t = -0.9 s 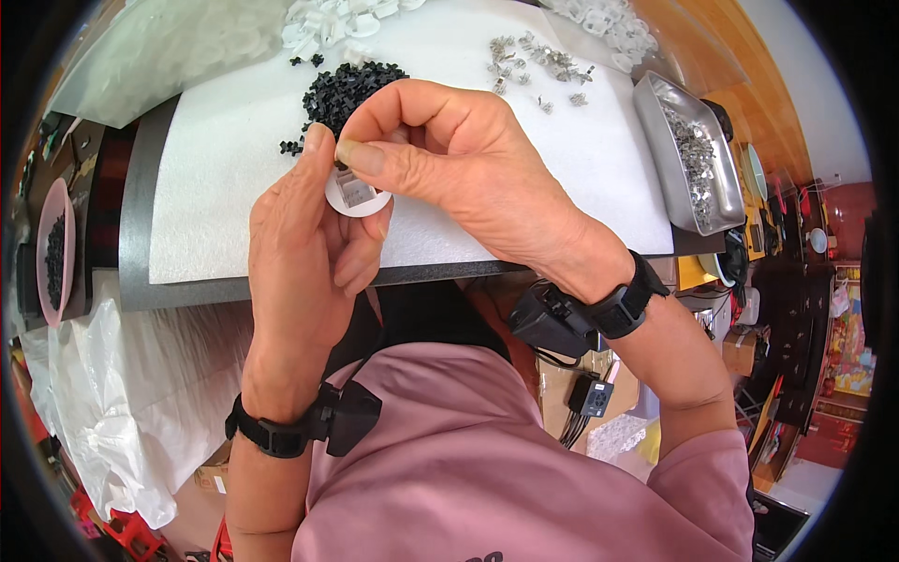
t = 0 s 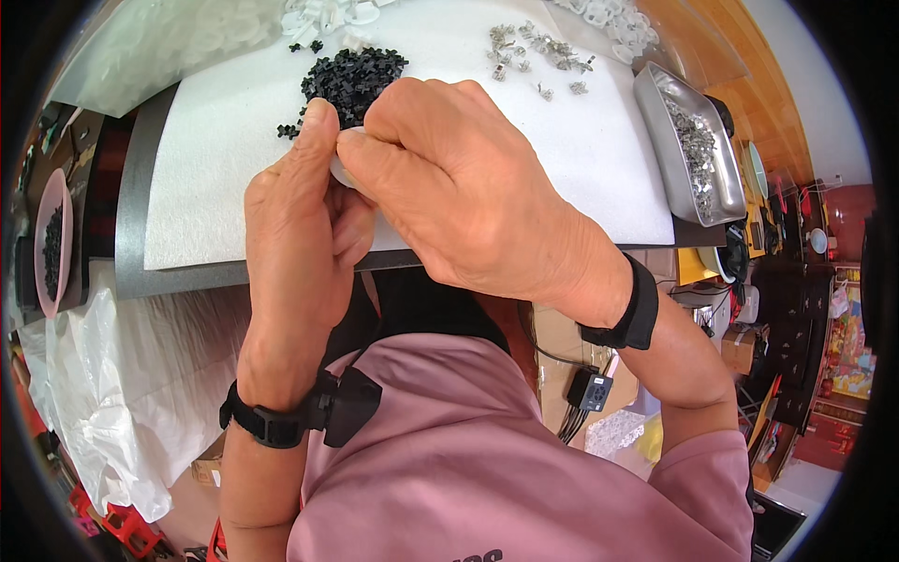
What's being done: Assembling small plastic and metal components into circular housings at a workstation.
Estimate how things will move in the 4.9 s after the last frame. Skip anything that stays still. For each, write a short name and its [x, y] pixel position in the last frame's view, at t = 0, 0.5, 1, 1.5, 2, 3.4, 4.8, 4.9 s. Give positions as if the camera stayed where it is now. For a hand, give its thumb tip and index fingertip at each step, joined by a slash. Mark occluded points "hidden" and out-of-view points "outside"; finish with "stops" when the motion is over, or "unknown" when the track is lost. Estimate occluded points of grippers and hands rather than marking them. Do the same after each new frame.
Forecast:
white circular plastic housing: [351, 163] [363, 168] [375, 160] [375, 163] [377, 172] [375, 159] stops
left hand: [314, 107]/[350, 181] [326, 108]/[370, 179] [327, 108]/[393, 155] [329, 110]/[393, 153] [340, 116]/[396, 162] [332, 134]/[375, 199] stops
right hand: [380, 192]/[388, 166] [404, 187]/[373, 156] [390, 175]/[403, 159] [387, 179]/[404, 181] [386, 177]/[412, 188] [400, 139]/[410, 137] [411, 175]/[419, 160] [413, 180]/[420, 161]

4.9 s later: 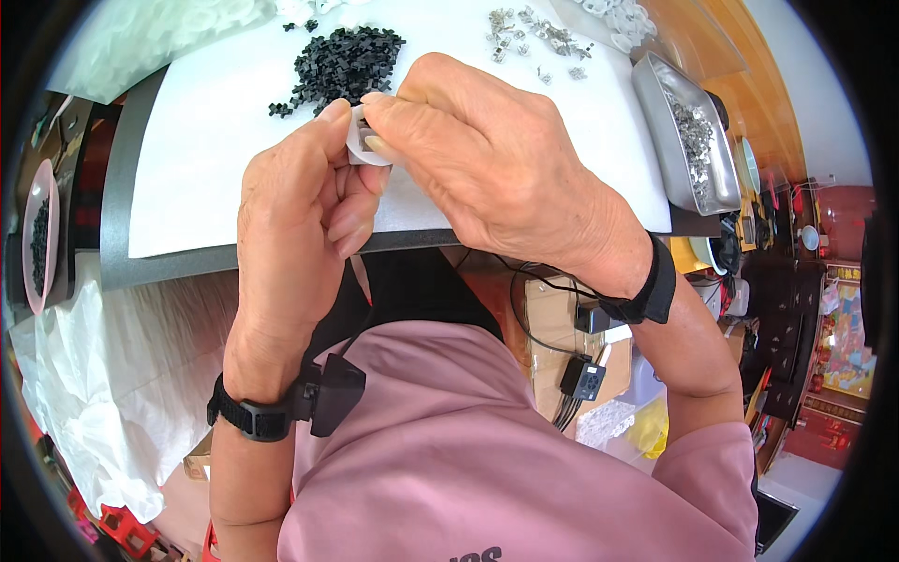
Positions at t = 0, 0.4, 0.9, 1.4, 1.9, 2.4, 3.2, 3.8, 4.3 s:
white circular plastic housing: [369, 136] [361, 141] [362, 151] [368, 141] [372, 144] [371, 146] [384, 150] [399, 156] [384, 166]
small black plastic insert: [364, 124] [363, 124] [362, 125] [361, 126] [364, 127] [368, 133] [373, 141] [392, 153] [377, 152]
left hand: [325, 110]/[371, 172] [323, 109]/[365, 172] [328, 115]/[364, 182] [323, 106]/[374, 157] [323, 105]/[368, 174] [337, 106]/[360, 176] [341, 123]/[402, 138] [365, 138]/[415, 147] [346, 128]/[404, 142]
right hand: [411, 158]/[419, 138] [409, 163]/[358, 107] [399, 163]/[364, 114] [392, 132]/[380, 122] [396, 123]/[413, 115] [406, 148]/[397, 113] [400, 149]/[414, 144] [406, 160]/[416, 155] [397, 152]/[409, 169]

